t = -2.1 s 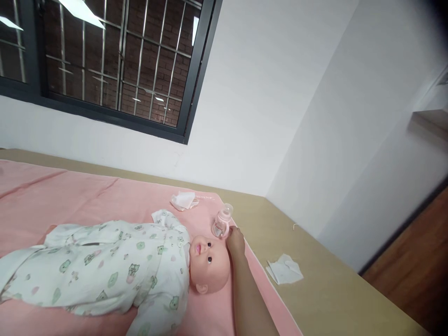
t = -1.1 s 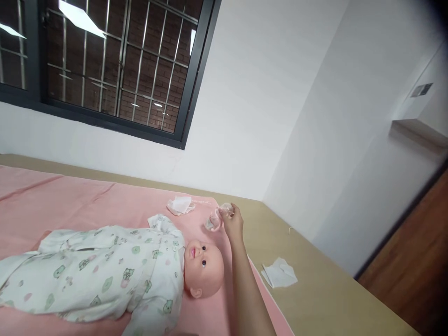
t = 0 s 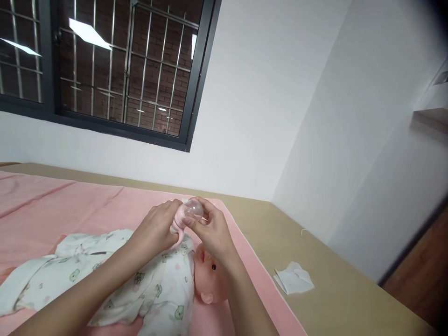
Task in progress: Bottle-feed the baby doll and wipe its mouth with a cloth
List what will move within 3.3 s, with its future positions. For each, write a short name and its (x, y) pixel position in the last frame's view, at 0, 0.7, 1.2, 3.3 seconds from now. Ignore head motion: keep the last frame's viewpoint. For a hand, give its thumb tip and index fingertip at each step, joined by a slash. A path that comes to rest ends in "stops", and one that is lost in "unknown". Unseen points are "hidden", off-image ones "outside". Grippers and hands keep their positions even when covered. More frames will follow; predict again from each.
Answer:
baby bottle with pink handles: (180, 218) (176, 215) hidden (127, 209)
clear plastic bottle cap: (194, 209) (200, 204) (233, 216) hidden
left hand: (174, 225)/(179, 219) (170, 221)/(178, 210) unknown
right hand: (181, 217)/(187, 201) (189, 209)/(198, 194) (227, 213)/(234, 204) (226, 227)/(229, 223)

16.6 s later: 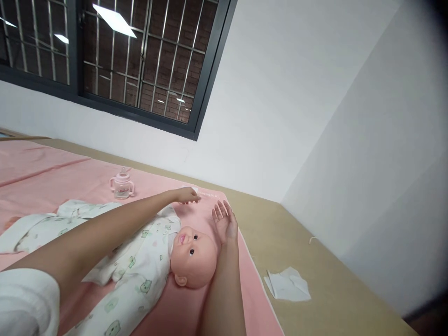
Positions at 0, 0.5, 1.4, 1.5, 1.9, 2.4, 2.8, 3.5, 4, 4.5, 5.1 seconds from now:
white wiping cloth: (194, 191) (194, 191) (199, 198) (204, 203) (210, 205) (165, 239) (156, 216) (162, 242) (163, 248) (163, 240) (171, 236)
left hand: (207, 200)/(197, 206) (188, 181)/(182, 197) (201, 177)/(205, 194) (200, 181)/(206, 198) (188, 191)/(185, 202) (167, 232)/(181, 215) (164, 208)/(168, 210) (176, 234)/(167, 229) (175, 237)/(166, 233) (170, 229)/(166, 231) (174, 228)/(182, 231)
right hand: (228, 206)/(224, 202) (228, 207)/(226, 203) (219, 203)/(212, 206) (217, 202)/(213, 204) (215, 196)/(217, 183) (172, 222)/(165, 196) (173, 199)/(177, 174) (204, 194)/(204, 190) (202, 213)/(201, 211) (205, 214)/(206, 214) (205, 215)/(206, 213)

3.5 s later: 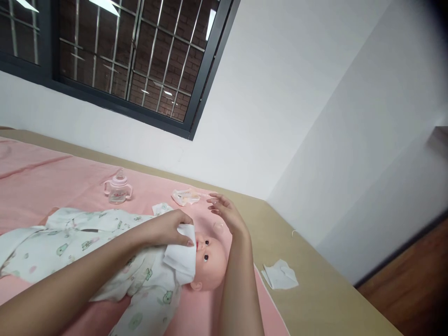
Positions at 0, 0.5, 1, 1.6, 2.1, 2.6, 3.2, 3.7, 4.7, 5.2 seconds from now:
white wiping cloth: (182, 254) (183, 259) (181, 250) (185, 245) (187, 245) (189, 244) (186, 240) (185, 248) (187, 238) (189, 245)
left hand: (193, 243)/(182, 238) (190, 246)/(181, 242) (183, 238)/(180, 240) (185, 235)/(193, 238) (180, 235)/(196, 244) (180, 234)/(195, 242) (176, 230)/(192, 238) (182, 236)/(192, 248) (182, 230)/(192, 238) (185, 235)/(199, 246)
right hand: (212, 200)/(210, 195) (206, 217)/(204, 214) (209, 218)/(209, 216) stops

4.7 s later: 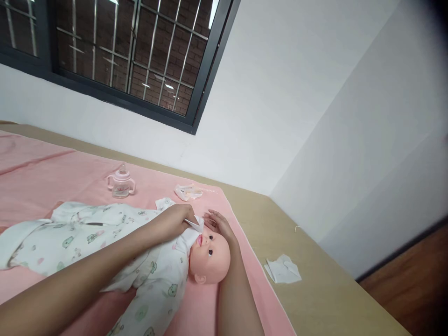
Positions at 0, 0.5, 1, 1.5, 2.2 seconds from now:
white wiping cloth: (192, 232) (193, 240) (193, 234) (185, 207) (189, 199)
left hand: (186, 225)/(196, 232) (189, 230)/(203, 240) (186, 226)/(194, 237) (183, 205)/(189, 204) (185, 202)/(194, 190)
right hand: (210, 214)/(210, 210) (210, 213)/(211, 210) (210, 213)/(210, 211) (217, 200)/(214, 197) (202, 199)/(200, 192)

